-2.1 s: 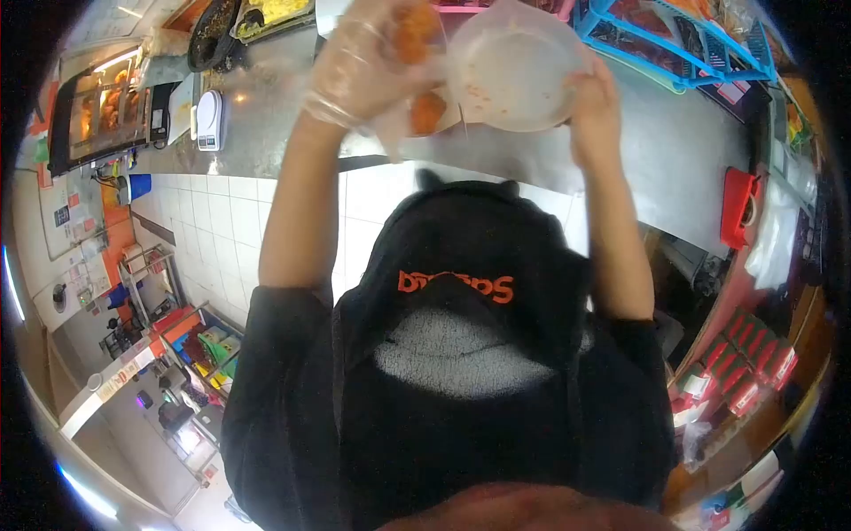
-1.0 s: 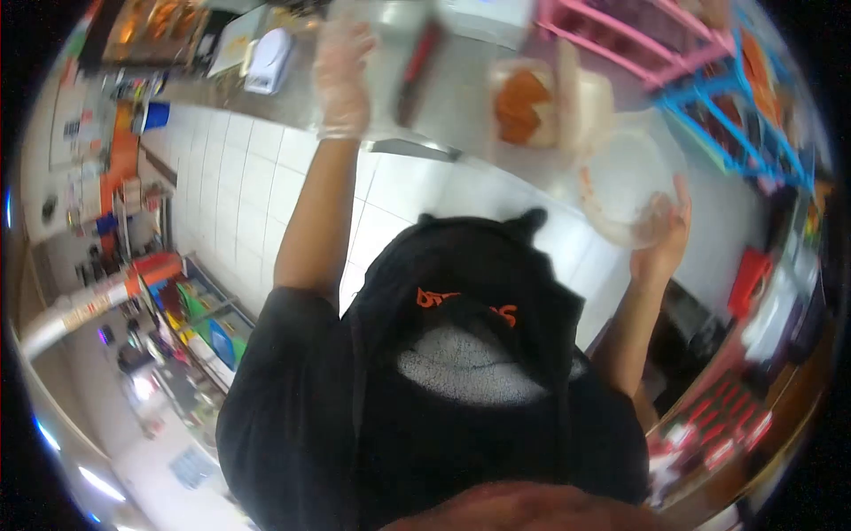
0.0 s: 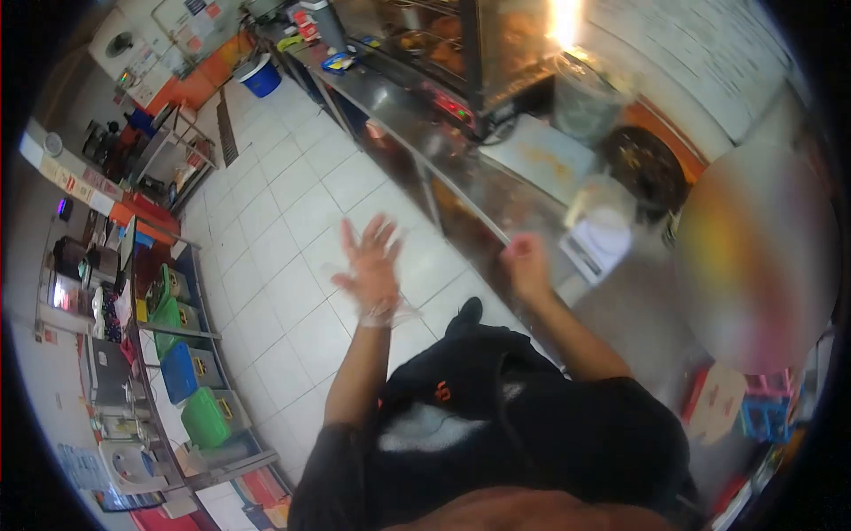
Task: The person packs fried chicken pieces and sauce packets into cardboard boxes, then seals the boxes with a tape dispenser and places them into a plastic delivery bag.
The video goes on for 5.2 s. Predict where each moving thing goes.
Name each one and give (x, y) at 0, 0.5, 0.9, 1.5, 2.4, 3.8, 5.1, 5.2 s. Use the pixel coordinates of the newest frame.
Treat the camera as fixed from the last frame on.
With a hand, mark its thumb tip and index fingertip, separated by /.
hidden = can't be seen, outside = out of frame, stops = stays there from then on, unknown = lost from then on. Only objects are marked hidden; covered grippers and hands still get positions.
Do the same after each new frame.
metal tray of fried chicken: hidden (430, 40) (449, 47) (403, 49) (414, 63) (422, 74) stops
smooth fried chicken piece: hidden hidden (438, 51) (438, 51) (426, 55) (553, 167) stops
craggy fried chicken piece: hidden hidden hidden (430, 51) (430, 51) (430, 51) (526, 138) (540, 152)
left hand: (328, 282)/(345, 218) (315, 87)/(340, 76) (317, 76)/(345, 73) (354, 64)/(361, 67) (430, 57)/(435, 50) (463, 97)/(462, 94) (524, 124)/(526, 122) (535, 143)/(529, 128)
right hand: (504, 253)/(510, 244) (386, 130)/(388, 131) (460, 73)/(453, 74) (400, 101)/(391, 105) (398, 117)/(397, 125) (514, 194)/(515, 195) (524, 206)/(526, 207) (527, 210)/(528, 211)

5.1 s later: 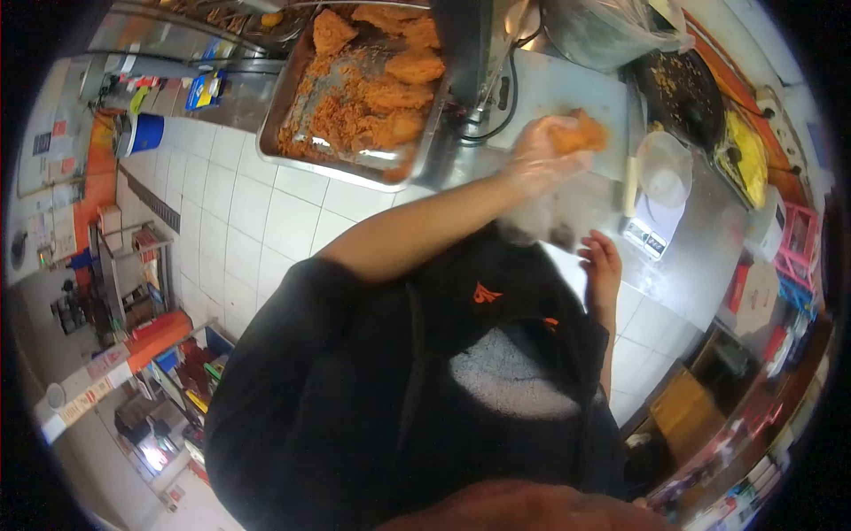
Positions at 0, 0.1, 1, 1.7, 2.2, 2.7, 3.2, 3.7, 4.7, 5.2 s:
metal tray of fried chicken: (356, 93) (356, 93) (356, 93) (356, 93) (355, 49) (379, 44) (379, 44) hidden hidden hidden
smooth fried chicken piece: (594, 135) (594, 135) (594, 135) (594, 135) (594, 135) (594, 135) (594, 135) (547, 95) (782, 315) (775, 309)
craggy fried chicken piece: (569, 135) (576, 127) (562, 118) stops
large round fried chicken piece: (339, 121) (339, 121) (338, 96) (255, 115) (256, 102) (522, 138) (571, 115) (535, 87) (782, 317) (754, 298)
left hand: (594, 162)/(578, 129) (588, 148)/(563, 109) (335, 120)/(328, 91) (216, 121)/(247, 88) (207, 111)/(251, 75) (542, 149)/(543, 128) (581, 160)/(583, 103) (560, 87)/(542, 61) (791, 322)/(787, 314) (790, 317)/(793, 303)
right hand: (593, 242)/(590, 232) (595, 243)/(592, 233) (556, 219)/(553, 208) (365, 215)/(366, 207) (350, 108)/(333, 114) (557, 337)/(558, 325) (618, 423)/(618, 414) (670, 396)/(664, 392) (705, 382)/(702, 378) (682, 381)/(677, 378)

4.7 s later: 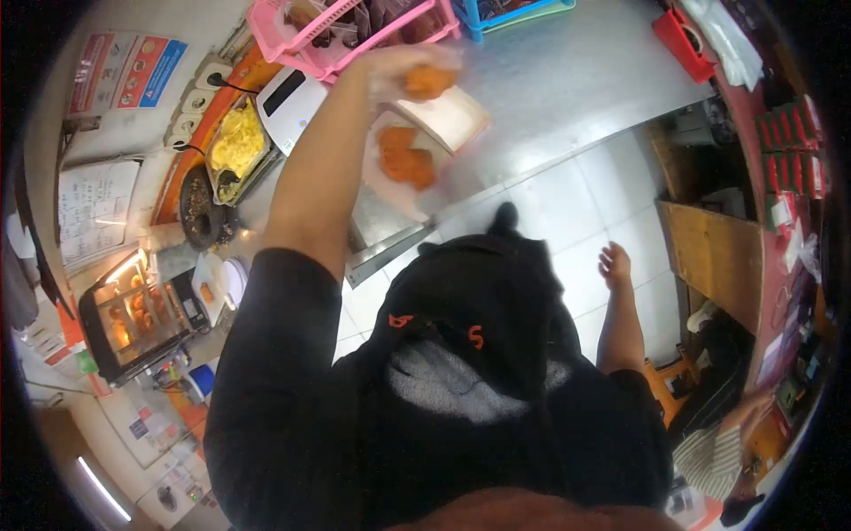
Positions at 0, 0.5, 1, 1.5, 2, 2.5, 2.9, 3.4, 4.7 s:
craggy fried chicken piece: (206, 292) (206, 292) (206, 292) (207, 288) (196, 297) (347, 79) (428, 117) hidden (478, 173)
large round fried chicken piece: (431, 82) (462, 111) stops
left hand: (447, 49)/(461, 48) (414, 65)/(387, 53) (193, 245)/(179, 248) (197, 294)/(196, 300) (180, 320)/(176, 299) (347, 95)/(357, 52) (458, 105)/(440, 103) (451, 129)/(435, 107) (398, 98)/(367, 99)
right hand: (613, 244)/(609, 240) (588, 268)/(584, 268) (273, 261)/(276, 252) (364, 243)/(369, 242) (548, 251)/(555, 246) (631, 265)/(633, 266) (654, 285)/(655, 284) (635, 210)/(637, 211) (445, 71)/(438, 67)

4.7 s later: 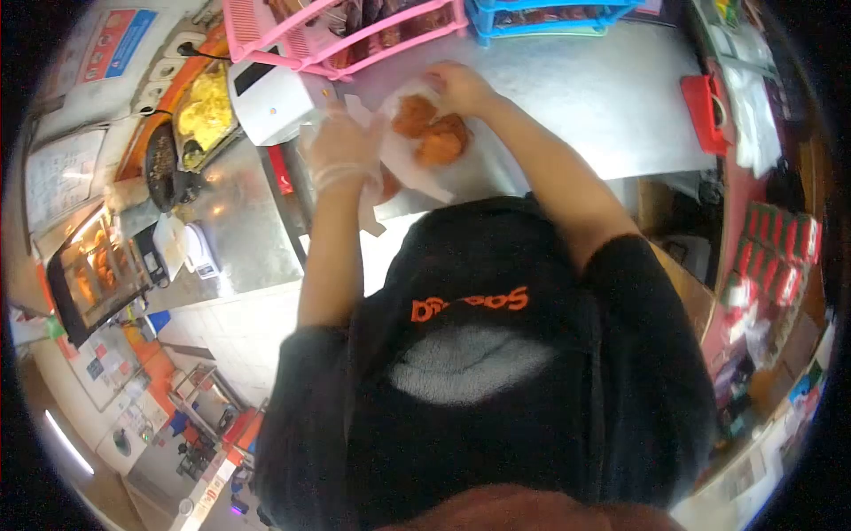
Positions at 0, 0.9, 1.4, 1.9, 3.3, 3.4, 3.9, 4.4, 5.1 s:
red and white cardboard box: (428, 127) (557, 120) (557, 120) (557, 120) (557, 120) (557, 120) (557, 120) (557, 120) (558, 101)
smooth fried chicken piece: (414, 114) (414, 114) (414, 114) hidden (559, 102) (567, 102) (592, 83) stops
left hand: (373, 122)/(340, 114) (573, 131)/(569, 108) (586, 143)/(573, 112) (549, 125)/(537, 99) (566, 121)/(574, 92) (568, 119)/(573, 88) (570, 109)/(557, 87) (544, 78)/(516, 87) (398, 178)/(394, 194)
right hand: (436, 80)/(429, 73) (613, 133)/(611, 129) (626, 143)/(623, 138) (627, 143)/(624, 137) (629, 144)/(626, 139) (630, 142)/(627, 137) (630, 142)/(628, 136) (626, 144)/(623, 137) (598, 103)/(591, 103)

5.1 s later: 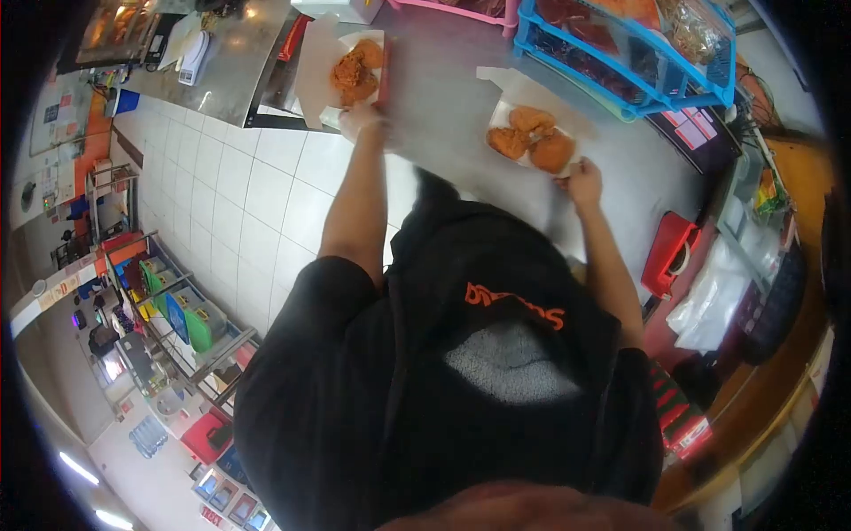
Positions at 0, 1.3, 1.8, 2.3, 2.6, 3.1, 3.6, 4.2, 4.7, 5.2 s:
red and white cardboard box: (352, 73) (492, 132) stops
red and white cardboard box: (535, 133) (582, 156) stops
green and orange sauce packets: hidden hidden hidden hidden hidden hidden hidden (761, 208) (791, 220) (716, 280)
left hand: (365, 100)/(354, 111) (410, 203)/(444, 198) (488, 201)/(493, 195) (533, 213)/(543, 203) (541, 191)/(543, 180) (458, 220)/(456, 215) (439, 263)/(439, 259) (463, 266)/(456, 266) (461, 251)/(459, 246) (720, 319)/(758, 222)
right hand: (571, 162)/(566, 160) (544, 212)/(529, 217) (469, 222)/(472, 223) (696, 356)/(665, 320) (791, 194)/(789, 190) (770, 194)/(768, 192) (769, 203)/(766, 198) (762, 204)/(760, 201) (792, 216)/(789, 217) (735, 276)/(742, 262)

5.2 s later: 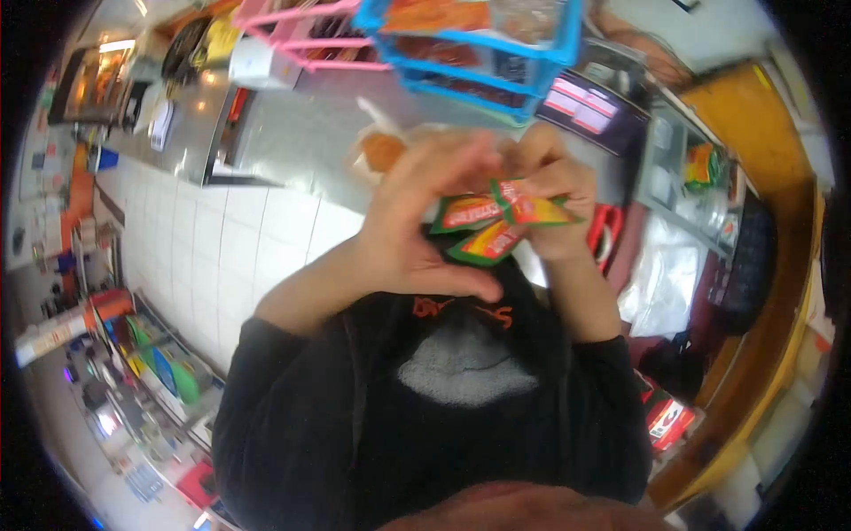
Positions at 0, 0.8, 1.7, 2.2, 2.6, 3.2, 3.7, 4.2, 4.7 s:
green and orange sauce packets: (495, 219) (373, 164) stops
green and orange sauce packets: hidden hidden hidden (693, 171) (734, 177) (558, 200) (528, 239) (731, 180) hidden
single green and orange sauce packet: hidden hidden hidden hidden hidden (539, 188) (472, 209) (453, 178) (453, 178)
left hand: (493, 253)/(482, 137) (353, 131)/(342, 117) (311, 258)/(311, 264) (350, 274)/(346, 282) (407, 226)/(403, 226) (444, 182)/(441, 168) (473, 206)/(480, 196) (424, 177)/(427, 163) (427, 130)/(425, 106)
right hand: (518, 208)/(521, 190) (511, 215)/(502, 214) (705, 162)/(706, 161) (695, 169)/(700, 168) (744, 187)/(743, 190) (567, 188)/(565, 180) (533, 225)/(527, 214) (739, 191)/(739, 190) (536, 143)/(537, 128)

